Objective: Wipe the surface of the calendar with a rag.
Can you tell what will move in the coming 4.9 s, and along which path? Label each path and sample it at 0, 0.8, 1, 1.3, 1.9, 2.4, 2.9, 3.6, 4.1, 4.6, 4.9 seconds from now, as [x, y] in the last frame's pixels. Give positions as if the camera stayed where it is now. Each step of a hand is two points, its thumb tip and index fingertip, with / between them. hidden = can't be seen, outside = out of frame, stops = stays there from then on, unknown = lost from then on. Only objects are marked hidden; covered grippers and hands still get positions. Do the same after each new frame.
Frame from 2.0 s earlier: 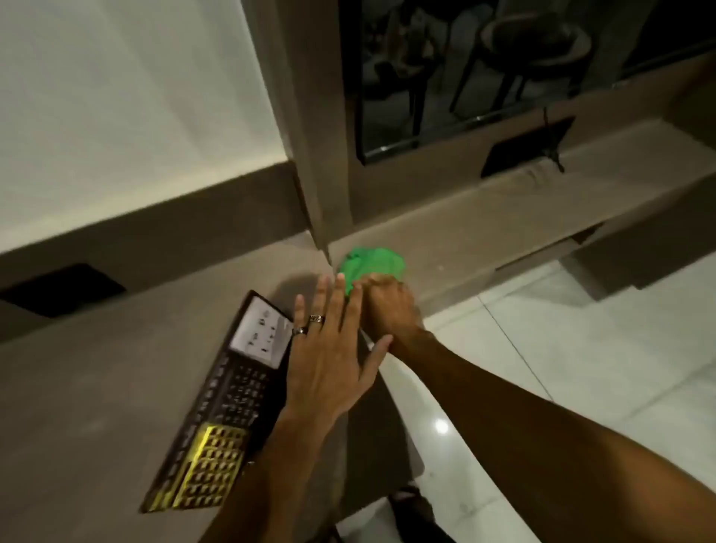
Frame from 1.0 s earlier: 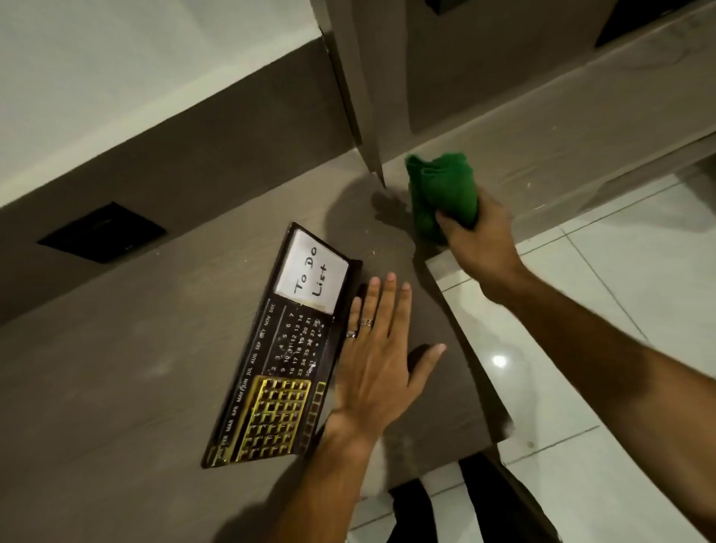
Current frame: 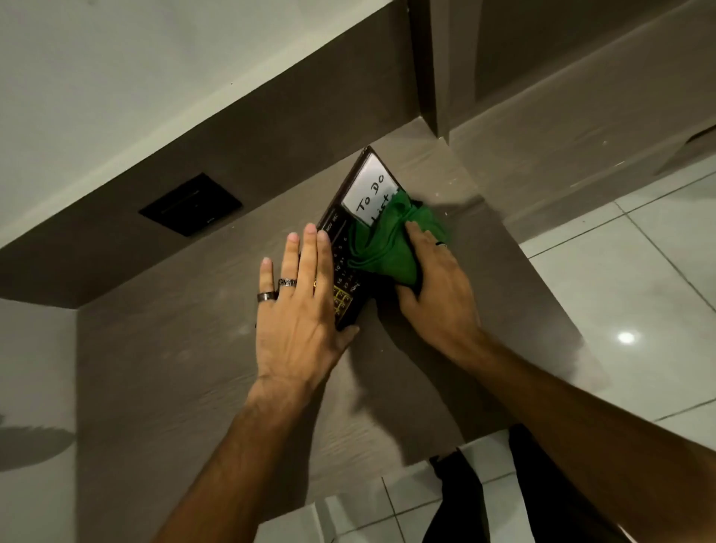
green rag: [392, 241] [351, 277] [330, 290] [350, 288] [336, 292] [367, 275] [352, 300] [383, 173] [400, 201] [371, 274] [381, 254]
brown and gold desk calendar: [348, 252] [334, 247] [338, 247] [335, 246] [339, 243] [340, 248] [345, 248] [341, 249] stops
left hand: [358, 335]/[313, 234] [351, 335]/[273, 265] [350, 337]/[274, 268] [348, 343]/[274, 266] [343, 341]/[275, 265] [323, 323]/[277, 259] [317, 340]/[278, 266] [326, 329]/[278, 266] stops
right hand: [401, 285]/[411, 222] [376, 308]/[350, 255] [352, 319]/[319, 272] [377, 307]/[343, 270] [355, 310]/[324, 275] [388, 292]/[359, 253] [374, 319]/[344, 283] [403, 179]/[384, 151] [424, 204]/[406, 173] [400, 282]/[377, 262] [397, 267]/[384, 245]

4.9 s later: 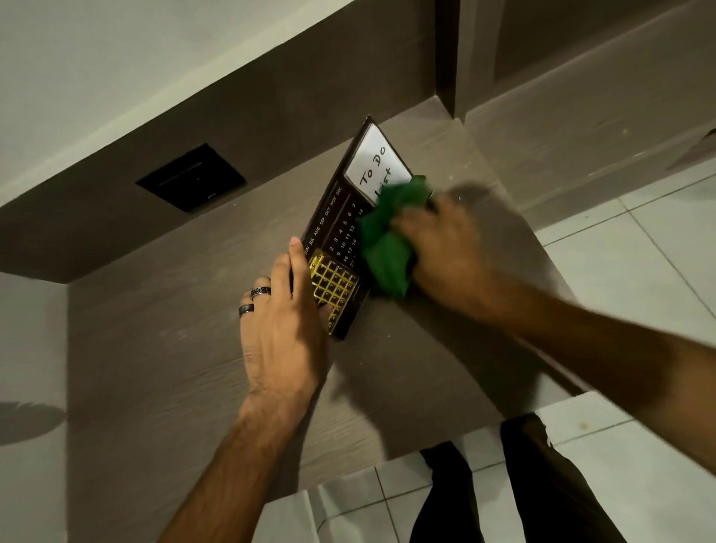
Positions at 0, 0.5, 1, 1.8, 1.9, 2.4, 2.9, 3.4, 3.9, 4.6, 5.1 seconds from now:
green rag: [393, 236] [384, 279] [357, 357] [412, 200] [392, 220] [390, 244] [380, 274] [320, 288] [327, 244] [365, 267] [357, 297]
left hand: [329, 311]/[287, 243] [326, 306]/[286, 245] [326, 310]/[287, 243] [329, 311]/[289, 243] [329, 312]/[288, 245] [329, 312]/[288, 245] [328, 307]/[289, 240] [324, 320]/[250, 240] [331, 319]/[242, 244] [328, 320]/[283, 245] [319, 318]/[291, 245]
right hand: [409, 251]/[397, 227] [410, 272]/[384, 240] [380, 349]/[351, 330] [434, 218]/[417, 188] [409, 240]/[397, 214] [406, 271]/[388, 246] [415, 284]/[381, 248] [364, 311]/[319, 278] [365, 280]/[322, 250] [390, 286]/[361, 254] [380, 316]/[352, 294]

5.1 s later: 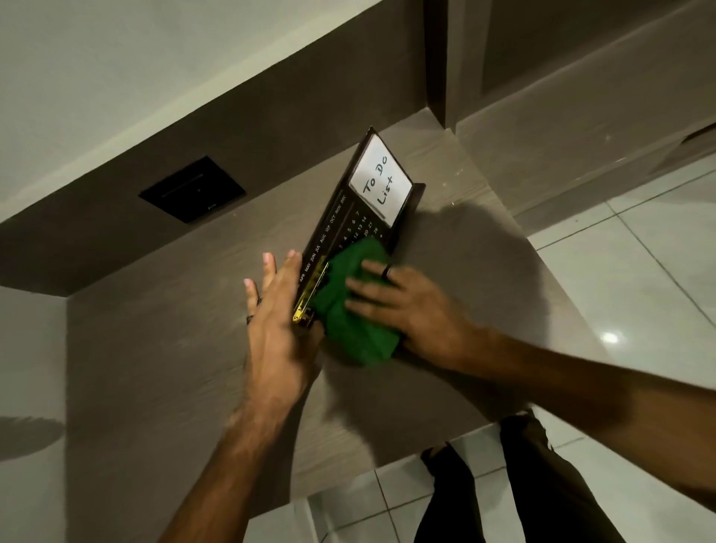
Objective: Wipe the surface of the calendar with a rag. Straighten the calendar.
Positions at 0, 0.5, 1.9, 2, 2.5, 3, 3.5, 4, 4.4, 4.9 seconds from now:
green rag: [357, 301] [417, 201] [349, 369] [353, 431] [377, 299] [387, 254] [400, 218] [336, 433] [442, 283] [521, 135]
brown and gold desk calendar: [355, 235] [356, 237] [359, 238] [363, 239] [362, 238] [366, 236] [362, 235] [365, 239] [370, 238] [354, 244]
left hand: [320, 322]/[292, 251] [326, 319]/[291, 247] [329, 319]/[299, 251] [330, 320]/[297, 251] [332, 316]/[296, 251] [333, 312]/[300, 249] [334, 313]/[299, 248] [333, 320]/[295, 250] [363, 279]/[307, 225] [518, 304]/[460, 247]
right hand: [379, 319]/[352, 298] [444, 227]/[416, 185] [359, 382]/[338, 374] [370, 413]/[333, 411] [386, 281]/[364, 271] [405, 259]/[385, 248] [414, 228]/[397, 217] [358, 417]/[324, 401] [461, 296]/[445, 265] [537, 165]/[536, 124]

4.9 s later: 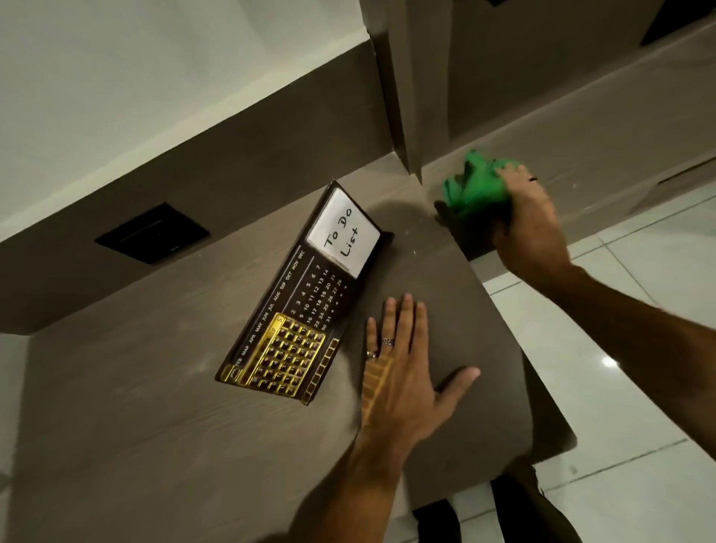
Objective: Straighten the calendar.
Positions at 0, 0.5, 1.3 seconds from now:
green rag: [480, 187] [466, 197] [460, 207]
left hand: [474, 366]/[418, 300] [474, 365]/[420, 301] [300, 386]/[254, 312]
right hand: [499, 216]/[497, 175] [480, 254]/[456, 199] [365, 276]/[360, 220]

